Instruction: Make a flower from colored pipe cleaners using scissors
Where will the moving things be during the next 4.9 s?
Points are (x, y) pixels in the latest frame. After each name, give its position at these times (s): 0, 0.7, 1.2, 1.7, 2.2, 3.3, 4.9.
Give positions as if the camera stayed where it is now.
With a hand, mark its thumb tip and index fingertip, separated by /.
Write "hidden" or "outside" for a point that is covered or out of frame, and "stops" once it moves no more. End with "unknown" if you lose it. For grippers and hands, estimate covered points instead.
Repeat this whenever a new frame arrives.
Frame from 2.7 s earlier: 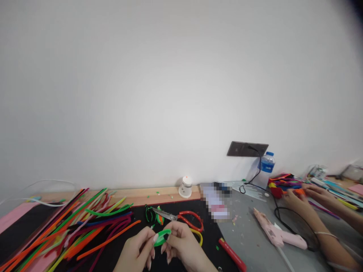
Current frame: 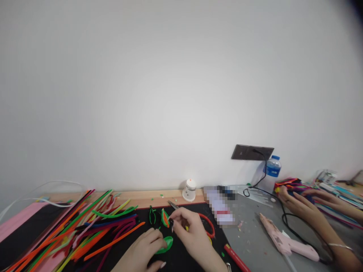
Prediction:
green pipe cleaner leaf: (166, 245) (163, 230) (163, 222) (161, 227) stops
single orange pipe cleaner: (115, 242) (115, 242) (115, 242) (115, 242) hidden (130, 240) (130, 240)
bunch of orange pipe cleaners: (91, 244) (91, 244) (91, 244) (91, 244) (91, 244) (91, 244) (123, 222)
left hand: (161, 263)/(170, 253) (155, 235)/(163, 234) (155, 233)/(165, 226) (127, 223)/(129, 224) unknown

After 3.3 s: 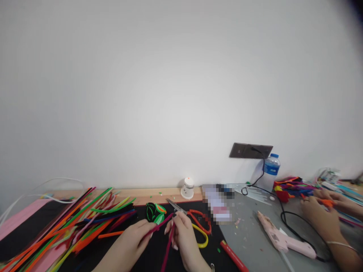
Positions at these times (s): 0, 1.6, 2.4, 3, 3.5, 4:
long magenta pipe cleaner: (172, 220) (175, 220) (176, 221) (175, 221) (171, 221) (154, 223)
bunch of orange pipe cleaners: (90, 238) (121, 217) (126, 214) (125, 213) (99, 233) (106, 228)
left hand: (151, 232)/(162, 229) (115, 207)/(122, 199) (127, 215)/(125, 218) (124, 215)/(125, 217) (141, 214)/(140, 206) (163, 226)/(162, 215)
right hand: (173, 214)/(172, 222) (177, 213)/(174, 221) (176, 213)/(176, 222) (175, 213)/(175, 222) (173, 213)/(173, 222) (180, 217)/(180, 214)

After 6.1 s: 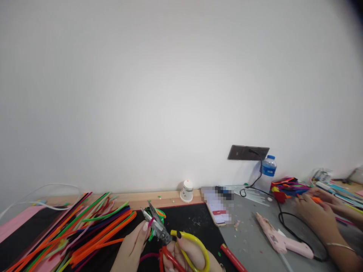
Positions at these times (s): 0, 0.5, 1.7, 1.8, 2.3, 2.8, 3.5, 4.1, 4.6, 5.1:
red and yellow scissors: (166, 238) (182, 214) (185, 212) stops
long magenta pipe cleaner: (149, 225) (147, 225) (163, 241) (164, 241) (163, 244) (164, 242) (161, 241) (160, 240) (162, 243) (161, 243)
left hand: (150, 224)/(156, 228) (145, 220)/(146, 237) (163, 241)/(165, 254) (166, 243)/(168, 258) (163, 243)/(163, 259) (164, 241)/(160, 261) (162, 238)/(159, 259) (162, 239)/(164, 252) (165, 241)/(166, 257) (163, 241)/(164, 260)
right hand: (184, 224)/(187, 226) (183, 224)/(186, 226) (168, 234)/(167, 230) (167, 232)/(170, 231) (167, 234)/(168, 240) (168, 231)/(170, 241) (166, 233)/(170, 238) (163, 232)/(166, 237) (168, 234)/(172, 245) (168, 234)/(169, 241)

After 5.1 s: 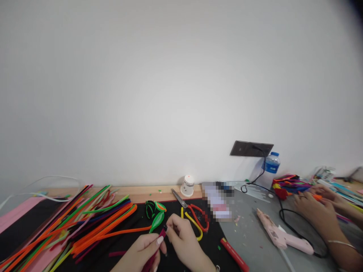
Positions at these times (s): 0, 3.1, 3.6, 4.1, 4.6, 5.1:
left hand: (163, 235)/(165, 253) (169, 244)/(163, 265) unknown
right hand: (169, 228)/(169, 235) (164, 233)/(162, 238) (163, 235)/(159, 243) (174, 221)/(164, 231) (160, 242)/(164, 230) (159, 243)/(163, 241)

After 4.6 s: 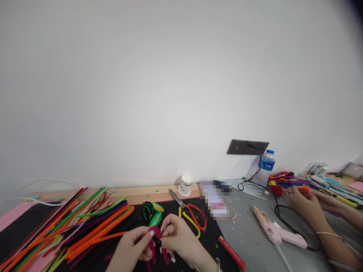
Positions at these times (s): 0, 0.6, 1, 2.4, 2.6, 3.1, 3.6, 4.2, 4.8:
left hand: (157, 230)/(155, 240) (158, 235)/(152, 243) (159, 238)/(154, 245) (157, 236)/(159, 248) (157, 238)/(158, 254) (158, 239)/(162, 251) (158, 238)/(162, 250) (160, 239)/(162, 248) (161, 237)/(167, 231)
right hand: (157, 244)/(161, 231) (156, 245)/(160, 243) (155, 243)/(161, 242) (156, 242)/(160, 238) (157, 240)/(159, 241) (160, 233)/(163, 238) (158, 234)/(162, 238) (157, 231)/(161, 236) (161, 228)/(162, 237)

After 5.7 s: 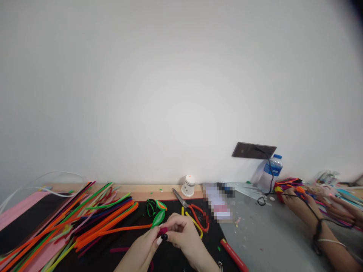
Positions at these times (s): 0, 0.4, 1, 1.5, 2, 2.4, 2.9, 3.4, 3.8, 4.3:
long magenta pipe cleaner: (163, 231) (164, 233) (162, 234) (163, 257) (159, 263) (138, 212) (136, 211) (143, 217) hidden hidden
short magenta pipe cleaner: (120, 250) (120, 250) (120, 250) (120, 250) (120, 250) (138, 252) (160, 212) (154, 226) (144, 238) (144, 230)
left hand: (162, 236)/(171, 228) (162, 236)/(171, 232) (160, 231)/(165, 236) (165, 241)/(169, 266) (165, 238)/(164, 261) (138, 206)/(141, 218) (140, 211)/(144, 203) (146, 219)/(151, 204) (162, 233)/(161, 245) (150, 227)/(152, 221)
right hand: (163, 235)/(163, 231) (163, 239)/(163, 232) (164, 230)/(161, 232) (164, 250)/(167, 248) (161, 251)/(164, 249) (150, 261)/(150, 245) (171, 226)/(168, 222) (168, 234)/(165, 230) (161, 242)/(161, 239) (163, 226)/(166, 236)

